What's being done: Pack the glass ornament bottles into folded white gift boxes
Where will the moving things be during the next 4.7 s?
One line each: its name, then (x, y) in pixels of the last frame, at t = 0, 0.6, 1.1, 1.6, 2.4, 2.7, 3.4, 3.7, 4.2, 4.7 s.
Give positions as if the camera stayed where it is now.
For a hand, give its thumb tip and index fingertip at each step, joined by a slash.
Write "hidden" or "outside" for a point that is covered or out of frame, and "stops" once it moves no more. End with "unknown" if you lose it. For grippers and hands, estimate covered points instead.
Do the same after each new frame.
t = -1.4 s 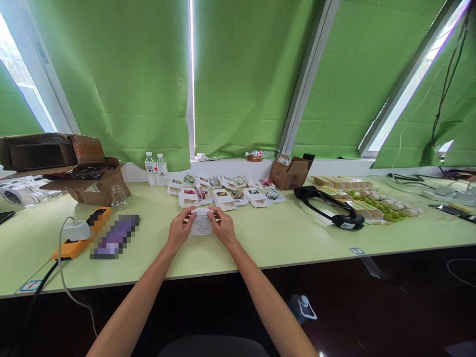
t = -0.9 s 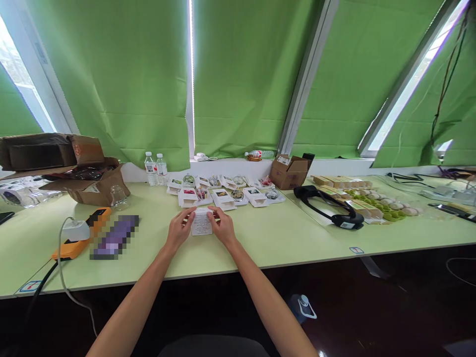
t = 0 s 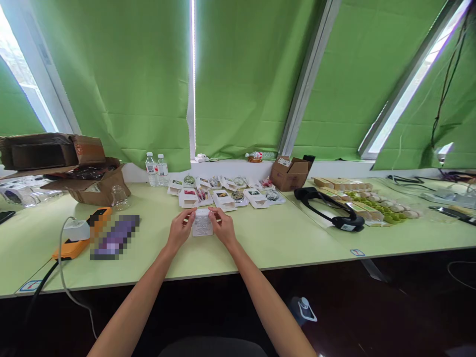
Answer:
small folded white gift box: (202, 222) (202, 222) (201, 223) (201, 221) (201, 219) (201, 219) (197, 218) (195, 218) (189, 215) (174, 216)
left hand: (194, 216)/(198, 211) (196, 218)/(199, 211) (194, 217)/(199, 211) (193, 217)/(195, 211) (202, 231)/(199, 212) (203, 230)/(198, 214) (199, 221)/(192, 207) (202, 224)/(197, 207) (196, 218)/(190, 207) (181, 224)/(177, 204)
right hand: (212, 214)/(209, 210) (212, 215)/(208, 209) (208, 219)/(207, 208) (209, 219)/(210, 206) (212, 221)/(207, 220) (214, 220)/(209, 215) (210, 222)/(207, 214) (208, 222)/(208, 215) (206, 224)/(206, 219) (208, 224)/(205, 226)

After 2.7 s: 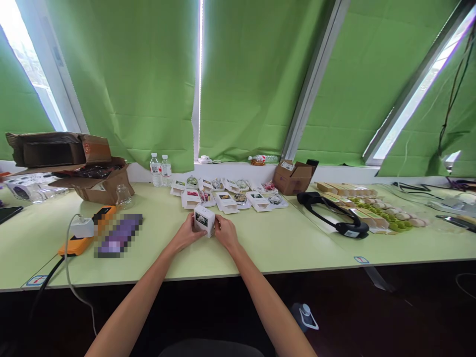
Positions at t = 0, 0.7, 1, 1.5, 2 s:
small folded white gift box: (204, 220) (199, 220) (198, 219) (193, 216) (177, 216)
left hand: (206, 232)/(201, 216) (202, 223)/(195, 208) (205, 226)/(200, 208) (199, 219)/(194, 208) (184, 225)/(181, 205)
right hand: (217, 222)/(212, 217) (212, 223)/(210, 216) (211, 224)/(211, 216) (208, 226)/(208, 221) (211, 226)/(208, 227)

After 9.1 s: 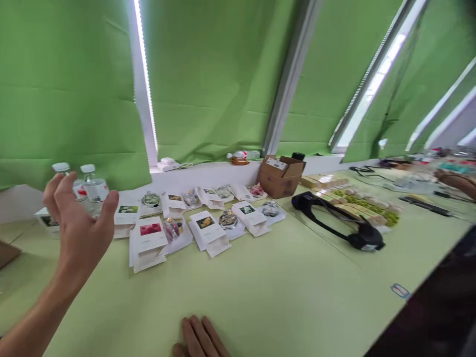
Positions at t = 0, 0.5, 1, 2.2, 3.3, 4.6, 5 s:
white gift box with open flaps: (251, 217) (251, 217) (251, 217) (251, 217) (270, 241) (229, 330) (208, 342)
round glass ornament bottle: (270, 210) (270, 210) (270, 210) (270, 210) (297, 234) (288, 331) (269, 346)
flat white cardboard insert: (273, 217) (273, 217) (273, 217) (276, 219) (302, 246) outside outside
left hand: (125, 201)/(85, 175) (192, 310)/(203, 281) (196, 312)/(204, 282) (194, 315)/(203, 285) (184, 349)/(187, 312) outside outside

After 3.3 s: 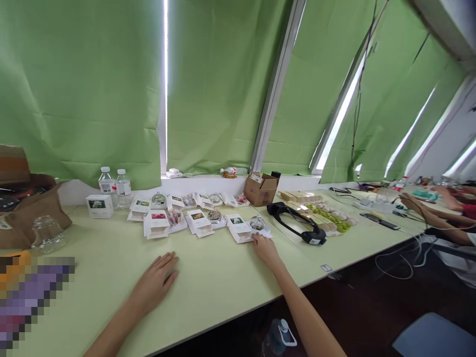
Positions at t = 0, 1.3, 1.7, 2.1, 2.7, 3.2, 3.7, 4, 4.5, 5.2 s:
white gift box with open flaps: (239, 228) (203, 267) (190, 271) (176, 276) (157, 281) (154, 285) stops
round glass ornament bottle: (257, 223) (234, 262) (221, 265) (210, 270) (195, 274) (195, 274) (193, 274) (195, 271) (194, 265) (195, 246)
flat white cardboard insert: (260, 231) (235, 278) (222, 282) (210, 291) (192, 300) (186, 309) stops
left hand: (176, 273)/(179, 260) (160, 341)/(163, 310) (159, 339)/(161, 311) (156, 337)/(154, 306) (170, 355)/(173, 322) outside/(194, 322) (193, 349)/(195, 313) stops
right hand: (257, 241)/(254, 241) (228, 295)/(222, 281) (214, 297)/(209, 284) (199, 308)/(196, 294) (189, 320)/(180, 303) (194, 312)/(183, 308) (204, 283)/(208, 264) (196, 282)/(204, 253) (194, 277)/(195, 256) (196, 256)/(199, 244)

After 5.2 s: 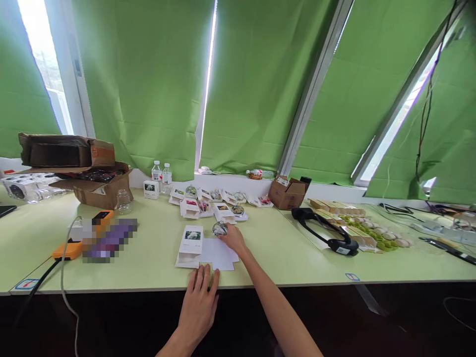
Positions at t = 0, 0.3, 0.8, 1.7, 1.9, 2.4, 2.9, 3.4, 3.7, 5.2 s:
white gift box with open flaps: (190, 246) (190, 246) (190, 246) (195, 244) (195, 244) (190, 246) (191, 249) (200, 247) (204, 248) (203, 252)
round glass ornament bottle: (220, 229) (227, 227) (237, 226) stops
flat white cardboard insert: (217, 254) (217, 254) (217, 254) (222, 250) (225, 252) (243, 251) (253, 255) stops
left hand: (217, 293)/(221, 271) (218, 294)/(220, 271) (213, 293)/(220, 270) (203, 274)/(201, 250) (200, 272)/(198, 251) (193, 264)/(185, 245) (192, 262)/(186, 247) (202, 269)/(193, 246) (196, 261)/(193, 248) (193, 256)/(199, 249)
right hand: (221, 236)/(223, 228) (227, 233)/(230, 227) (237, 232)/(243, 220) (216, 263)/(212, 257) (221, 262)/(218, 261) (244, 259)/(246, 267) (232, 251)/(233, 256) (211, 258)/(205, 259) (214, 255)/(210, 257) (214, 256)/(209, 261)

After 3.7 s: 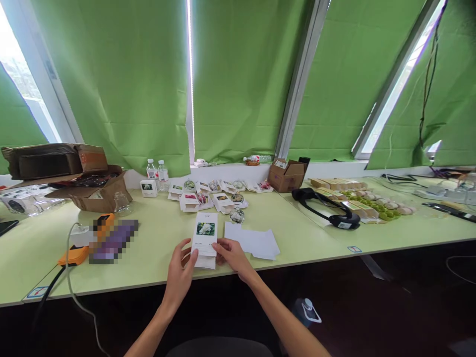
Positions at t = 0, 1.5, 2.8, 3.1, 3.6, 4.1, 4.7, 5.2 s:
white gift box with open flaps: (205, 239) (204, 243) (204, 245) (209, 249) (206, 262) (207, 270) (206, 267) (203, 262)
left hand: (196, 252)/(192, 240) (193, 248)/(199, 240) (198, 253)/(201, 239) (204, 259)/(198, 235) (200, 257)/(191, 231) (199, 258)/(199, 238) (198, 255)/(192, 241) (195, 250)/(189, 242)
right hand: (214, 245)/(211, 247) (214, 246)/(210, 250) (216, 245)/(208, 240) (215, 249)/(208, 254) (215, 249)/(213, 233) (214, 257)/(211, 237) (216, 253)/(220, 240) (216, 251)/(215, 239)

